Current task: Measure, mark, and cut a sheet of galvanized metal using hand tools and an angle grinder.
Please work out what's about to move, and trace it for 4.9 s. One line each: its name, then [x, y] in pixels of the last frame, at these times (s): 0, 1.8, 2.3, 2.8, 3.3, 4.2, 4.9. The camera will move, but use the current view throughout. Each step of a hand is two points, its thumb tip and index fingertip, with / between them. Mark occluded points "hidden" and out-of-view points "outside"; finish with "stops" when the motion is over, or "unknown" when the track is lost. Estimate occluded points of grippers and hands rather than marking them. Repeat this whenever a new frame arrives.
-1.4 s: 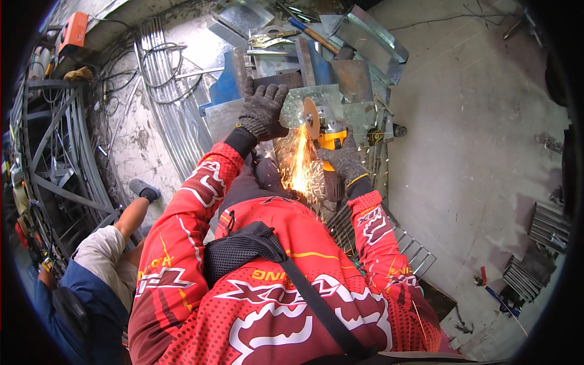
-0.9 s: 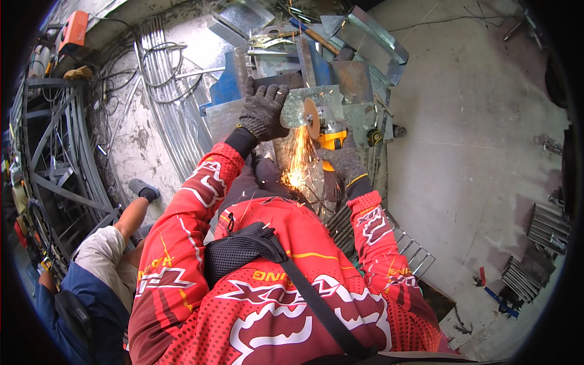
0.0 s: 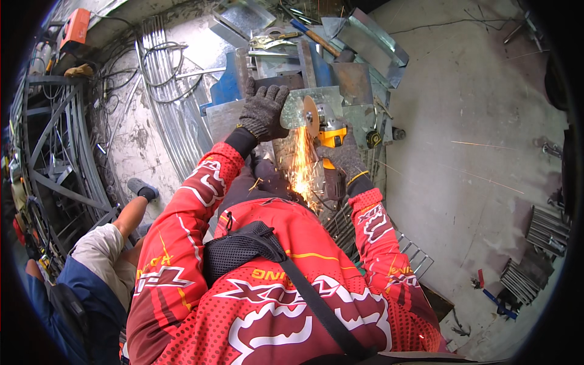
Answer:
yellow angle grinder: [331, 140] [331, 135] [331, 133] [332, 132] [331, 132] [330, 127] [330, 127]
right hand: [318, 152]/[336, 122] [318, 147]/[336, 116] [317, 146]/[336, 115] [317, 146]/[336, 115] [317, 144]/[335, 114] stops

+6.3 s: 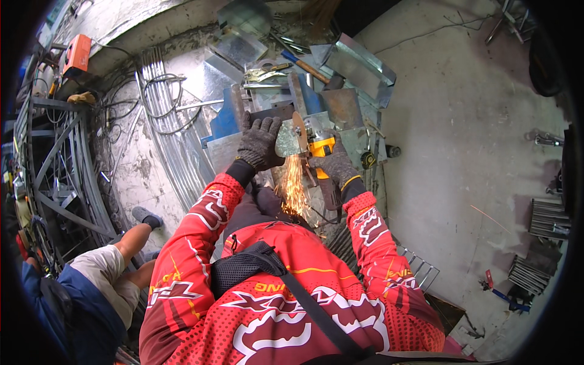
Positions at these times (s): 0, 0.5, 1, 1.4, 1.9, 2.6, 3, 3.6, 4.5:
yellow angle grinder: [321, 150] [323, 149] [324, 151] [324, 153] [340, 176] [340, 228] [339, 238] [345, 228] [346, 186]
long galvanized metal sheet: [255, 146] [255, 146] [252, 122] [251, 101] [255, 102] [257, 97] stops
small square galvanized metal piece: hidden hidden hidden hidden hidden [305, 149] [303, 150] [317, 168] [298, 132]
left hand: [283, 158]/[277, 120] [281, 157]/[277, 120] [283, 135]/[272, 96] [281, 112]/[274, 73] [323, 110]/[333, 92] [310, 175]/[315, 171] [295, 146]/[298, 132] [314, 154]/[308, 158] [284, 136]/[288, 131]
right hand: [308, 163]/[325, 132] [311, 162]/[325, 133] [312, 161]/[325, 133] [312, 163]/[325, 135] [330, 182]/[343, 160] [337, 227]/[344, 219] [335, 237]/[340, 229] [341, 227]/[347, 221] [341, 188]/[348, 176]

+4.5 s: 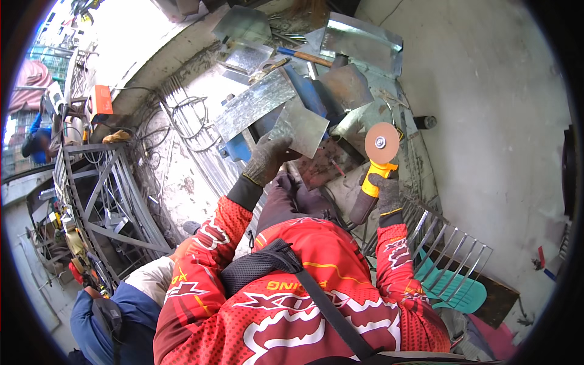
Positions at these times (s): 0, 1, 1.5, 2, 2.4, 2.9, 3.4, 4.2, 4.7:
yellow angle grinder: [376, 173] [380, 187] [382, 179] [368, 169] [362, 170] [363, 179] [365, 172] [365, 181] [361, 178]
small square galvanized metal piece: [300, 129] [311, 140] [315, 142] [323, 155] [314, 148] [306, 129] [321, 158] [308, 140] [318, 151]
left hand: [288, 136]/[295, 129] [298, 143]/[303, 142] [309, 147]/[310, 146] [321, 162]/[317, 159] [315, 155]/[316, 152] [302, 137]/[306, 137] [316, 161]/[312, 160] [301, 144]/[303, 143] [317, 154]/[315, 157]
right hand: [370, 177]/[377, 163] [370, 187]/[386, 169] [370, 184]/[393, 158] [359, 177]/[382, 149] [354, 177]/[375, 151] [354, 190]/[376, 163] [355, 180]/[381, 153] [351, 192]/[373, 160] [347, 190]/[367, 157]

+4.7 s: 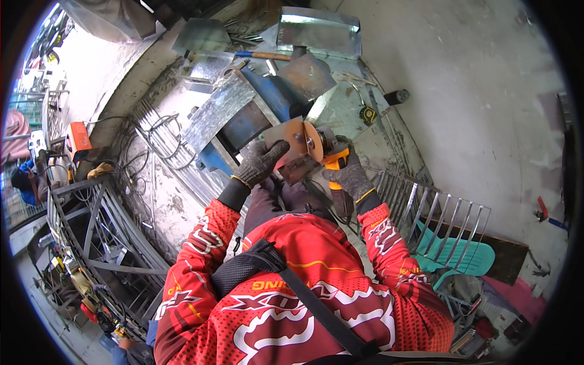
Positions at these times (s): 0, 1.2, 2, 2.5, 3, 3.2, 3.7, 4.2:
small square galvanized metal piece: [285, 141] [278, 136] [284, 148] [278, 139] [284, 141] [274, 134] [281, 144] [274, 143]
left hand: [284, 145]/[284, 149] [278, 142]/[279, 144] [281, 153]/[285, 149] [276, 145]/[279, 144] [283, 145]/[284, 144] [274, 139]/[275, 139] [281, 151]/[280, 149] [272, 147]/[275, 145]

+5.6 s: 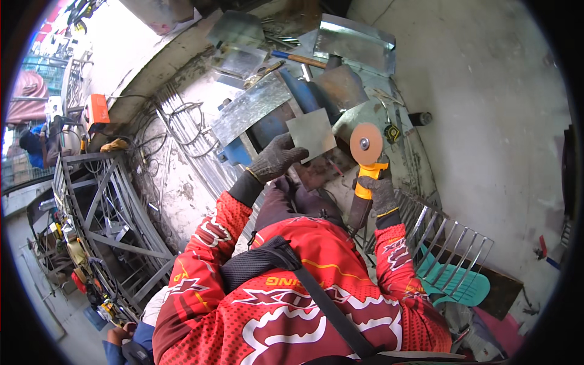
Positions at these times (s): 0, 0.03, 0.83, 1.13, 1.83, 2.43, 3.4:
yellow angle grinder: [369, 174] [370, 174] [377, 176] [382, 179] [374, 159] [367, 145] [373, 142]
small square galvanized metal piece: [311, 134] [313, 133] [319, 143] [316, 163] [306, 196] [304, 205] [308, 150]
left hand: [306, 152]/[309, 144] [307, 152]/[309, 144] [304, 151]/[301, 144] [301, 168]/[302, 160] [291, 202]/[287, 196] [291, 211]/[288, 205] [287, 163]/[280, 161]
right hand: [358, 181]/[371, 157] [359, 181]/[372, 157] [370, 178]/[373, 164] [391, 184]/[380, 169] [372, 155]/[371, 152] [367, 141]/[368, 136] [372, 141]/[378, 135]

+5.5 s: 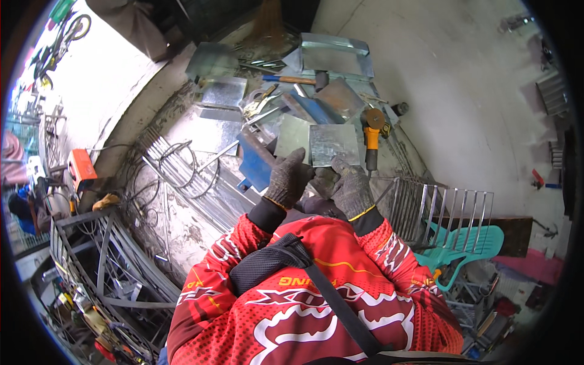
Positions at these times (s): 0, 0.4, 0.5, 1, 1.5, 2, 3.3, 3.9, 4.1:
long galvanized metal sheet: [332, 145] [321, 140] [321, 143] [352, 175] [348, 195] [351, 191] [355, 156] [357, 173] [356, 174]
small square galvanized metal piece: [293, 138] [288, 135] [288, 136] [337, 158] [331, 185] [333, 184] [293, 228] [332, 199] [335, 198]
left hand: [307, 165]/[305, 159] [307, 167]/[298, 156] [308, 171]/[297, 157] [344, 176]/[336, 161] [324, 201]/[321, 198] [330, 204]/[328, 193] [304, 238]/[302, 225] [344, 211]/[329, 197] [335, 209]/[324, 194]
right hand: [335, 156]/[326, 161] [346, 190]/[344, 195] [375, 180]/[373, 183] [375, 165]/[370, 152] [369, 189]/[353, 169] [373, 183]/[365, 171] [374, 168]/[365, 165] [372, 213]/[374, 212] [389, 225]/[388, 210]

